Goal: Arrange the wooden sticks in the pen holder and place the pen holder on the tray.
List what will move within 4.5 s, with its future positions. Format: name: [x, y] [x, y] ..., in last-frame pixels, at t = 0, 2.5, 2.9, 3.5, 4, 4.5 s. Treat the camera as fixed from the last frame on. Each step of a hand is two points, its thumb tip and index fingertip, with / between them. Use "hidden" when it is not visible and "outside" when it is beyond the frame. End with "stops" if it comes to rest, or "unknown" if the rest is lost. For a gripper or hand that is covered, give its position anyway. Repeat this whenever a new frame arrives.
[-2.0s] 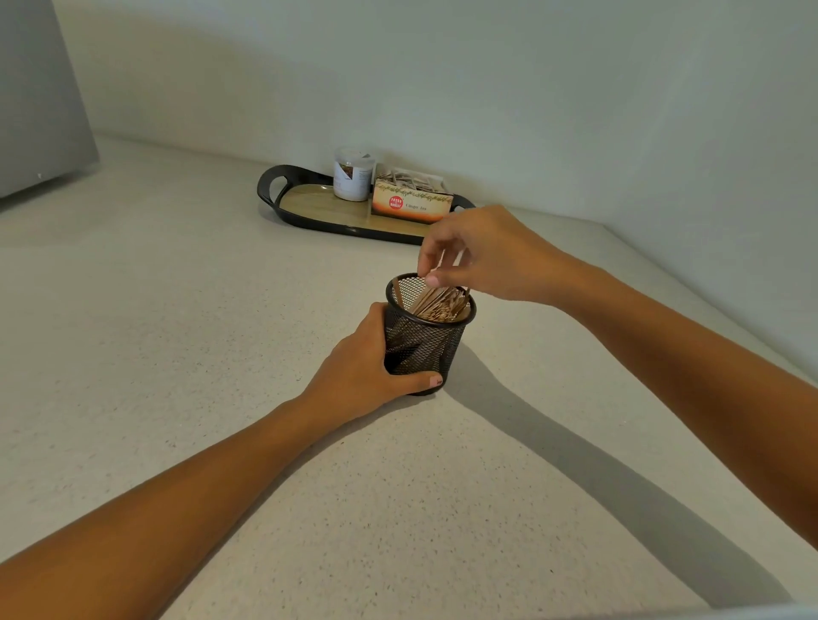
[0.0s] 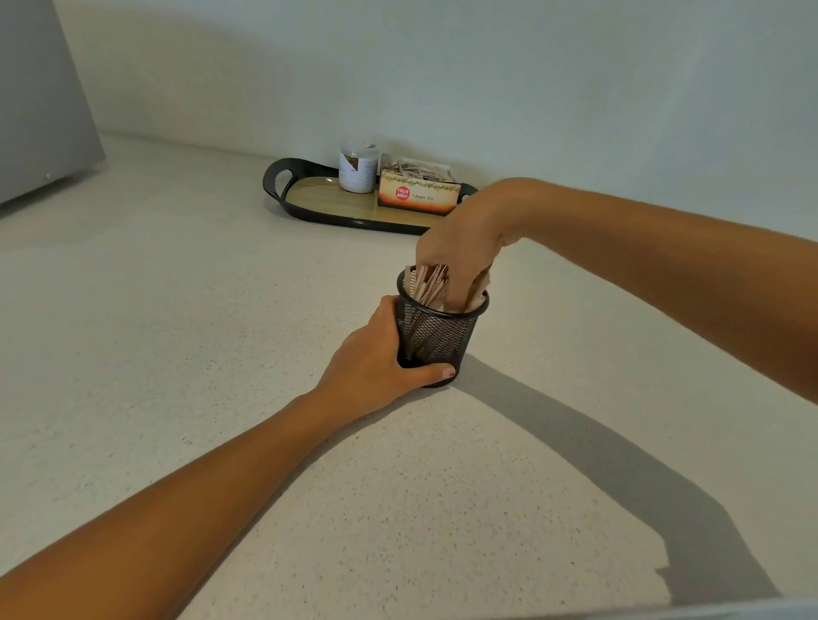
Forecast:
bunch of wooden sticks: [432, 290] [464, 299] [456, 297] [445, 294] [435, 324] [435, 325]
right hand: [449, 314]/[455, 303] [421, 301]/[440, 312] unknown

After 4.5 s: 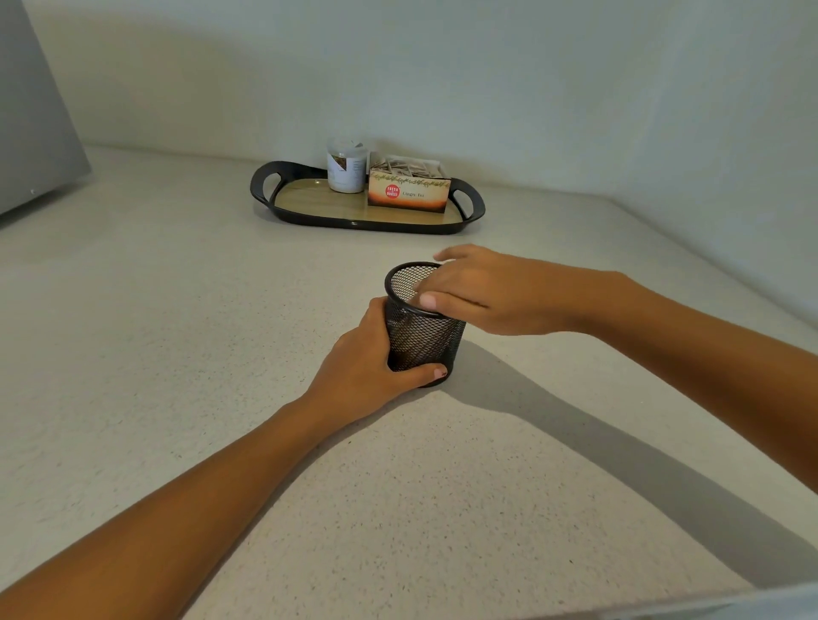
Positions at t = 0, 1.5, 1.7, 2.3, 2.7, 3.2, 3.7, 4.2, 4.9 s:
black mesh pen holder: [423, 330] [453, 301] [452, 291] [428, 262] [437, 232] [380, 239] [411, 218] [424, 207] [381, 268]
bunch of wooden sticks: [424, 325] [455, 265] [455, 257] [429, 234] [445, 201] [381, 206] [423, 187] [421, 178] [384, 231]
left hand: [447, 367]/[409, 297] [417, 356]/[418, 304] [402, 347]/[406, 312] [387, 335]/[387, 307] [390, 335]/[387, 302] [390, 338]/[384, 305] [390, 336]/[387, 303] [389, 335]/[386, 302] [400, 306]/[350, 241]
right hand: [419, 287]/[413, 298] [425, 321]/[473, 273] [422, 300]/[472, 260] [399, 276]/[449, 232] [402, 241]/[459, 206] [355, 263]/[397, 203] [376, 238]/[430, 186] [387, 229]/[443, 180] [341, 287]/[394, 224]

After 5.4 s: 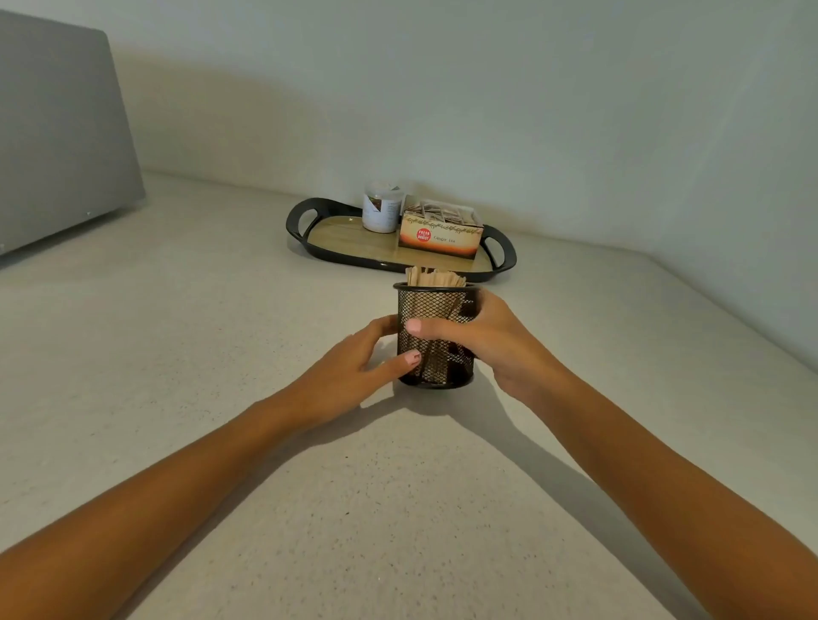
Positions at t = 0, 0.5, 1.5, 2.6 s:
black mesh pen holder: [435, 336] [437, 289] [382, 221] [372, 212]
bunch of wooden sticks: [436, 284] [431, 250] [382, 196] [375, 189]
left hand: [417, 350]/[409, 310] [370, 340]/[355, 307] [369, 340]/[347, 300] [368, 339]/[348, 299]
right hand: [408, 319]/[438, 288] [401, 285]/[454, 238] [355, 213]/[409, 205] [376, 228]/[381, 209]

